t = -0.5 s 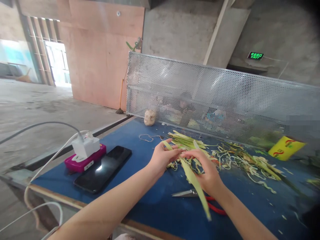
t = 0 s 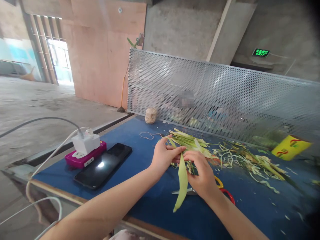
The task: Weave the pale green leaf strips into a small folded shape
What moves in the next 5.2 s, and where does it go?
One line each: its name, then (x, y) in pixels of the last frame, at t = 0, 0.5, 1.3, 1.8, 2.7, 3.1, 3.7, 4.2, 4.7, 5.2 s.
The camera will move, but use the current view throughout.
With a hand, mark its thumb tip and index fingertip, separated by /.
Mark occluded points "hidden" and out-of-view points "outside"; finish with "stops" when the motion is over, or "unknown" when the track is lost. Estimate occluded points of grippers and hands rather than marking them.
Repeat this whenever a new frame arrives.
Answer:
pale green leaf strip weave: (182, 157) (179, 161) (194, 151) (193, 153) (189, 157) (190, 157) (191, 157) (185, 159) (184, 155) (187, 155)
left hand: (188, 147)/(173, 136) (189, 149)/(177, 138) (193, 154)/(181, 138) (190, 157)/(181, 138) (193, 151)/(184, 141) (190, 159)/(179, 139) (196, 158)/(185, 139) (192, 159)/(183, 139) (190, 150)/(181, 138) (192, 154)/(182, 140)
right hand: (184, 164)/(183, 162) (182, 163)/(181, 160) (195, 151)/(195, 150) (198, 148)/(198, 160) (201, 162)/(194, 159) (206, 160)/(199, 166) (199, 155)/(198, 160) (193, 153)/(194, 156) (192, 158)/(189, 159) (195, 157)/(192, 155)

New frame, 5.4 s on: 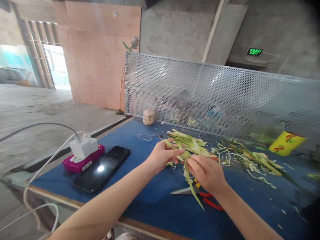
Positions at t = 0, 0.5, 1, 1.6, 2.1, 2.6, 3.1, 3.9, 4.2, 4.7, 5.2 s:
pale green leaf strip weave: (184, 155) (184, 157) (185, 159) (187, 158) (188, 159) (190, 160) (190, 159) (182, 160) (181, 163) (183, 161) (186, 164)
left hand: (186, 151)/(179, 141) (185, 160)/(175, 137) (188, 156)/(179, 141) (189, 167)/(182, 140) (185, 167)/(183, 141) (190, 167)/(186, 140) (192, 165)/(184, 138) (193, 167)/(190, 159) (193, 162)/(190, 160) (190, 164)/(186, 155) (192, 166)/(183, 153)
right hand: (190, 163)/(186, 161) (187, 157)/(187, 159) (190, 163)/(186, 164) (189, 153)/(192, 158) (189, 155)/(194, 156) (192, 157)/(193, 161) (191, 156)/(192, 157) (182, 154)/(181, 162) (189, 145)/(189, 157) (185, 149)/(184, 153) (203, 130)/(199, 130)

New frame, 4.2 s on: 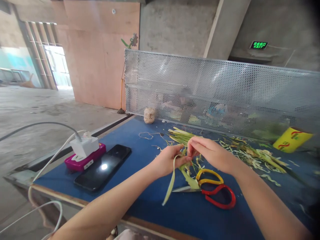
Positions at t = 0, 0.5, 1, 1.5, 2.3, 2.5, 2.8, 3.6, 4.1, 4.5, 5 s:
pale green leaf strip weave: (182, 161) (184, 159) (187, 163) (188, 161) (185, 162) (184, 163) (186, 162) (184, 157) (181, 145) (180, 147) (178, 146)
left hand: (194, 160)/(191, 158) (192, 162)/(187, 153) (193, 164)/(184, 151) (189, 160)/(179, 147) (186, 164)/(182, 145) (186, 165)/(183, 146) (188, 162)/(187, 146) (186, 153)/(185, 146) (187, 154)/(185, 154) (176, 142)/(174, 140) (176, 137)/(172, 139)
right hand: (190, 143)/(190, 155) (186, 147)/(185, 151) (205, 127)/(200, 128) (186, 152)/(191, 158) (182, 158)/(188, 164) (182, 158)/(188, 165) (185, 154)/(190, 161) (180, 167)/(179, 156) (188, 166)/(176, 158) (202, 161)/(190, 154) (202, 153)/(191, 155)

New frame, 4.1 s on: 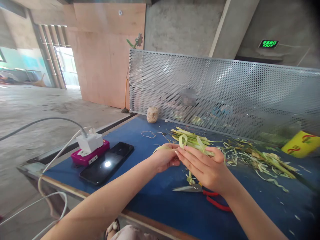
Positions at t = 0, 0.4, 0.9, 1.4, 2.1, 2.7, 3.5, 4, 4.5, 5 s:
pale green leaf strip weave: (183, 144) (182, 146) (180, 144) (190, 156) (191, 157) (194, 157) (193, 152) (195, 154) (198, 151) (202, 145)
left hand: (188, 153)/(186, 153) (177, 141)/(175, 139) (178, 136)/(173, 137) (194, 158)/(178, 131) (195, 162)/(180, 131) (197, 164)/(182, 133) (193, 159)/(167, 123) (197, 164)/(168, 123) (189, 147)/(173, 125) (191, 145)/(177, 124)
right hand: (189, 165)/(177, 157) (203, 160)/(191, 153) (204, 152)/(192, 154) (196, 153)/(196, 159) (199, 152)/(197, 158) (195, 149)/(198, 154) (191, 153)/(182, 150) (193, 155)/(191, 153) (194, 152)/(193, 152) (200, 146)/(198, 147)

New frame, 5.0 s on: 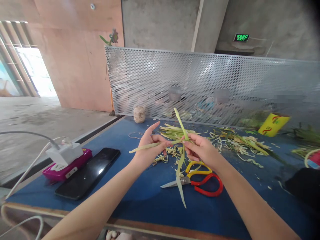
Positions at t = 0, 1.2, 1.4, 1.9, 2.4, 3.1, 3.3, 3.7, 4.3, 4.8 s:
pale green leaf strip weave: (184, 140) (174, 151) (174, 150) (173, 150) (173, 151) (174, 152) (175, 152) (177, 156) (176, 153) (170, 152)
left hand: (173, 142)/(160, 123) (173, 141)/(157, 126) (176, 149)/(161, 128) (175, 149)/(161, 126) (178, 148)/(165, 132) (178, 151)/(163, 133) (178, 155)/(164, 132) (179, 151)/(163, 132) (180, 156)/(167, 134) (171, 147)/(154, 128)
right hand: (183, 141)/(181, 142) (174, 146)/(177, 155) (178, 143)/(176, 145) (178, 148)/(175, 141) (178, 147)/(177, 141) (183, 147)/(180, 143) (184, 147)/(179, 143) (180, 150)/(179, 157) (173, 145)/(173, 148) (167, 154)/(177, 160)

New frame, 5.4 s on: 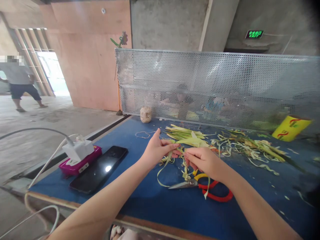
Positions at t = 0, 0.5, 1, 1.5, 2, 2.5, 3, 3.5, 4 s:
left hand: (178, 145)/(159, 130) (179, 143)/(155, 125) (182, 145)/(161, 124) (181, 144)/(159, 122) (179, 142)/(155, 124) (179, 147)/(158, 129) (179, 147)/(161, 133) (182, 149)/(163, 125) (177, 149)/(160, 126)
right hand: (184, 154)/(189, 168) (179, 147)/(175, 144) (181, 144)/(180, 151) (179, 145)/(187, 161) (186, 141)/(181, 155) (183, 151)/(185, 148) (183, 159)/(176, 157) (183, 145)/(186, 151) (180, 160)/(188, 164)

